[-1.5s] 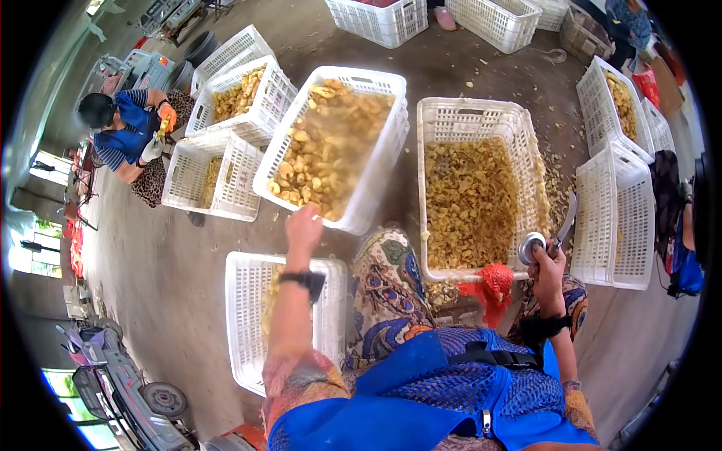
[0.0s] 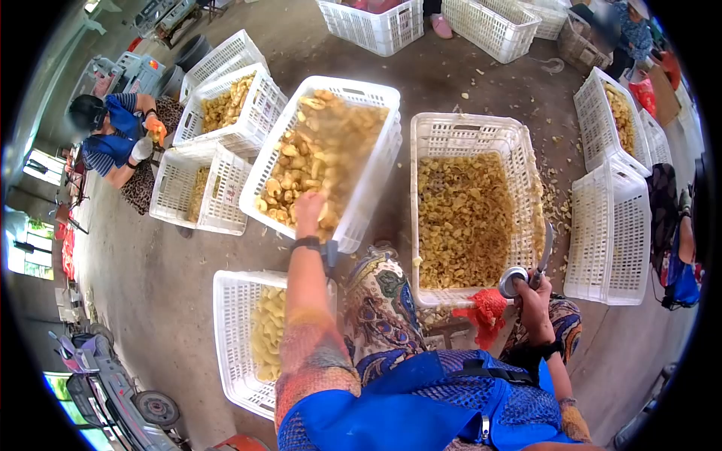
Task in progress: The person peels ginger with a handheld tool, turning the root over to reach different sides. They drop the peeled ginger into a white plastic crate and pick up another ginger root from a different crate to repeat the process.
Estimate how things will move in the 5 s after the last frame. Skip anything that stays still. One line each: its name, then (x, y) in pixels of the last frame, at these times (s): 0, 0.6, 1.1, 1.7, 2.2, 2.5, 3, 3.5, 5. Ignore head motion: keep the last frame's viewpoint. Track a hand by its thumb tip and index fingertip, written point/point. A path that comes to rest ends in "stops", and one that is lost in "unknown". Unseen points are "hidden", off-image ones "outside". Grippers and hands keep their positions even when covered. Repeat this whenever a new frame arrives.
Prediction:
metal peeling tool with round head and curved blade: (526, 278) (548, 314) (539, 302) (543, 279) (560, 273) (543, 282) (536, 288) (519, 300) (569, 272)
long ginger root: hidden (491, 293) (499, 309) (497, 294) (502, 294) (498, 299) (487, 298) (494, 310) (508, 305)
left hand: (322, 194)/(324, 199) (476, 312)/(486, 292) (493, 325)/(494, 314) (483, 307)/(482, 300) (491, 314)/(492, 304) (495, 302)/(499, 291) (481, 288)/(490, 300) (497, 322)/(506, 306) (490, 328)/(497, 326)
right hand: (518, 281)/(520, 281) (542, 315)/(547, 313) (544, 299)/(548, 293) (530, 285)/(532, 280) (554, 274)/(557, 268) (536, 288)/(540, 281) (533, 290)/(536, 285) (518, 302)/(521, 296) (560, 274)/(561, 272)

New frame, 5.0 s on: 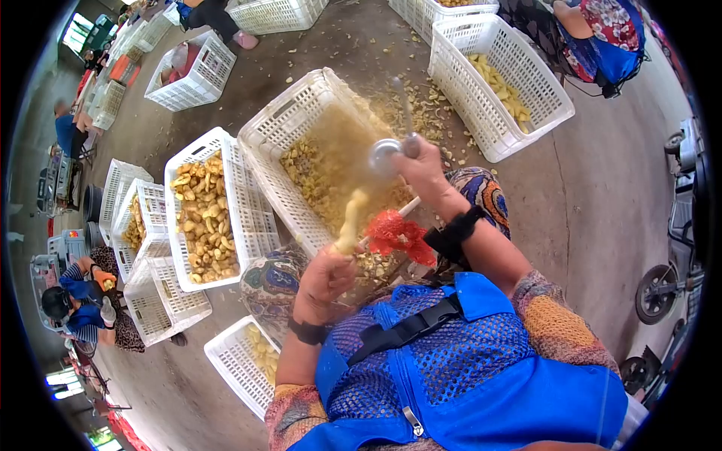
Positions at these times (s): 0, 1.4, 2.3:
metal peeling tool with round head and curved blade: (394, 152) (366, 199) (380, 187)
long ginger root: (350, 225) (341, 233) (333, 228)
left hand: (344, 255)/(358, 249) (331, 233)/(348, 246) (315, 232)/(343, 237)
right hand: (381, 162)/(387, 158) (365, 201)/(374, 190) (375, 187)/(376, 185)

